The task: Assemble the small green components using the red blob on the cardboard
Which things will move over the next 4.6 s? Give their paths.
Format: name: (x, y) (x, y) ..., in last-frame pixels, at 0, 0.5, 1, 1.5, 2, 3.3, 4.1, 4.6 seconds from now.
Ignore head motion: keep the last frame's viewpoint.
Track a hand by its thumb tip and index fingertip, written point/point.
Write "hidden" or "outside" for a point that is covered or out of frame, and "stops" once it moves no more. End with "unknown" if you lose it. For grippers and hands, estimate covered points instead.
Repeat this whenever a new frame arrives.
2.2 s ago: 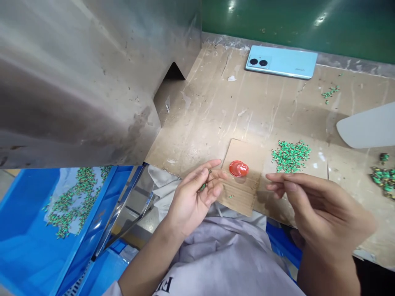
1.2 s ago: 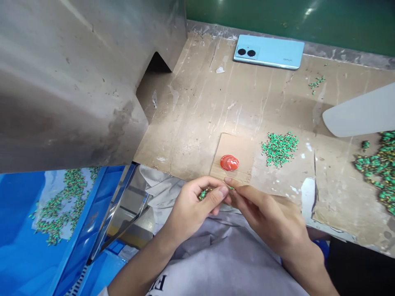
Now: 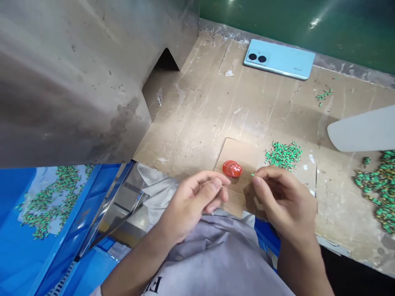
bunch of green and gold components: (204, 190) (203, 184) (205, 188) (205, 188) (191, 197) (194, 200) (196, 199) (197, 208)
tiny green piece: (253, 174) (244, 171) (246, 170) (243, 172) (243, 171) (237, 196) (231, 201) (231, 207)
green and gold component: hidden hidden hidden (207, 187) (212, 192) (226, 202) (226, 204) (229, 212)
left hand: (226, 179)/(231, 189) (206, 178)/(215, 184) (209, 189)/(216, 183) (216, 190)/(213, 191) (220, 195)/(218, 190) (230, 201)/(226, 202) (232, 202)/(222, 198) (234, 210)/(229, 207)
right hand: (249, 181)/(249, 185) (244, 174)/(244, 179) (247, 174)/(246, 178) (247, 174)/(244, 178) (246, 174)/(244, 178) (237, 195)/(238, 204) (228, 200)/(232, 209) (230, 206)/(231, 216)

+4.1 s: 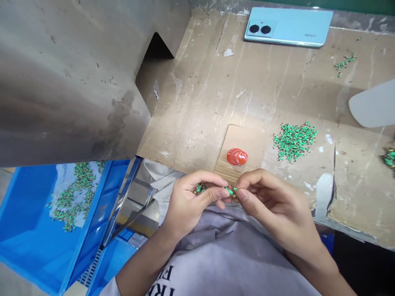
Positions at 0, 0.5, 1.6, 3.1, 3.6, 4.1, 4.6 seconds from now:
bunch of green and gold components: (199, 189) (201, 198) (206, 200) (208, 202) (208, 199) (208, 199) (206, 206)
green and gold component: (230, 192) (235, 200) (239, 208) (241, 216) (240, 214) (240, 215) (243, 212)
left hand: (237, 190)/(227, 187) (240, 198)/(234, 195) (241, 204)/(236, 207) (247, 215)/(240, 214) (248, 216)/(234, 209) (248, 217)/(236, 213) (255, 220)/(243, 209)
right hand: (231, 188)/(237, 197) (235, 193)/(237, 204) (242, 207)/(242, 221) (239, 210)/(242, 221) (237, 211)/(240, 220) (244, 209)/(240, 221) (243, 217)/(242, 220)

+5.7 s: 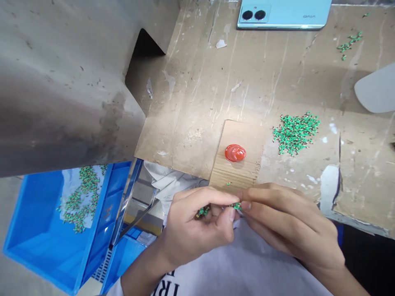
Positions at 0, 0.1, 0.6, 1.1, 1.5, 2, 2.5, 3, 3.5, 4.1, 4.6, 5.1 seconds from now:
bunch of green and gold components: (202, 212) (203, 213) (205, 215) (204, 215) (205, 209) (202, 209) (202, 214) (202, 214) (204, 211) (211, 205) (180, 171) (199, 183)
left hand: (233, 206)/(239, 210) (232, 207)/(242, 211) (235, 209)/(245, 215) (231, 210)/(237, 221) (233, 214)/(227, 222) (236, 218)/(239, 215) (231, 216)/(239, 219) (235, 215)/(241, 216) (231, 210)/(234, 218) (231, 202)/(235, 207) (188, 174)/(182, 162) (207, 167)/(200, 170)

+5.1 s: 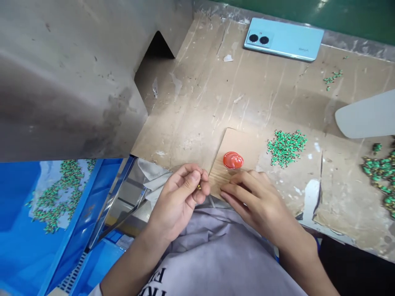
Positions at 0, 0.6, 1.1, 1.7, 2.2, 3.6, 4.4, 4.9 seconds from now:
bunch of green and gold components: (199, 186) (196, 177) (208, 192) (211, 196) (212, 193) (213, 185) (199, 184) (197, 188)
tiny green piece: hidden hidden (240, 192) (238, 192) (237, 193) (251, 165) (240, 184) (235, 185)
green and gold component: hidden hidden hidden hidden hidden (215, 186) (225, 187) (222, 189)
left hand: (208, 171)/(200, 174) (209, 180)/(210, 176) (224, 191)/(231, 191) (234, 196)/(233, 203) (237, 189)/(235, 197) (217, 177)/(217, 183) (225, 184)/(225, 183) (229, 191)/(219, 182)
right hand: (224, 192)/(223, 193) (243, 194)/(242, 198) (241, 194)/(243, 192) (233, 201)/(236, 202) (238, 195)/(238, 199) (250, 169)/(253, 175) (243, 185)/(241, 194) (237, 184)/(238, 196)

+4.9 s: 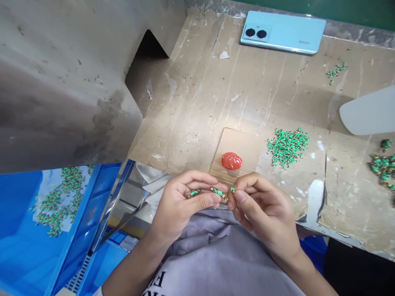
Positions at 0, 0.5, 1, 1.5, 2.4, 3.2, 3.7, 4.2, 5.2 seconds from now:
bunch of green and gold components: (194, 193) (196, 194) (198, 197) (199, 200) (202, 200) hidden hidden (202, 206) (204, 207)
tiny green piece: (233, 190) (232, 193) (230, 199) hidden hidden hidden hidden hidden hidden
green and gold component: (219, 193) (226, 199) (231, 204) (233, 208) (237, 213) (240, 218) (236, 210) (230, 214) (232, 213)
left hand: (227, 196)/(216, 186) (228, 196)/(221, 194) (233, 206)/(230, 200) (233, 207)/(236, 208) (241, 216)/(237, 213) (245, 223)/(242, 220) (237, 216)/(241, 211) (227, 217)/(230, 219) (229, 219)/(230, 219)
right hand: (235, 189)/(236, 201) (231, 190)/(235, 199) (230, 197)/(232, 206) (232, 201)/(235, 209) (231, 211)/(237, 217) (236, 228)/(235, 217) (245, 217)/(235, 220) (239, 222)/(228, 224) (244, 223)/(226, 228)

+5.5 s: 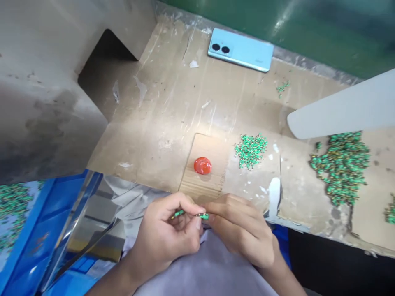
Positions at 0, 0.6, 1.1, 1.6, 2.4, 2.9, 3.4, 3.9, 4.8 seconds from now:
bunch of green and gold components: (178, 214) (171, 190) (181, 198) (183, 204) (180, 208) (175, 187) hidden hidden (185, 198)
tiny green piece: hidden hidden hidden (214, 197) (204, 207) (214, 168) (213, 168) (213, 169) (216, 183)
left hand: (206, 222)/(202, 220) (176, 191)/(180, 172) (187, 201)/(190, 188) (196, 203)/(202, 203) (199, 208)/(201, 214) (176, 188)/(187, 184) (182, 193)/(186, 191) (181, 192)/(186, 190) (191, 199)/(189, 191)
right hand: (215, 220)/(201, 226) (290, 164)/(289, 161) (265, 161)/(262, 163) (218, 198)/(222, 199) (205, 209)/(202, 216) (214, 170)/(217, 177) (213, 170)/(215, 177) (213, 171)/(214, 178) (215, 185)/(215, 191)

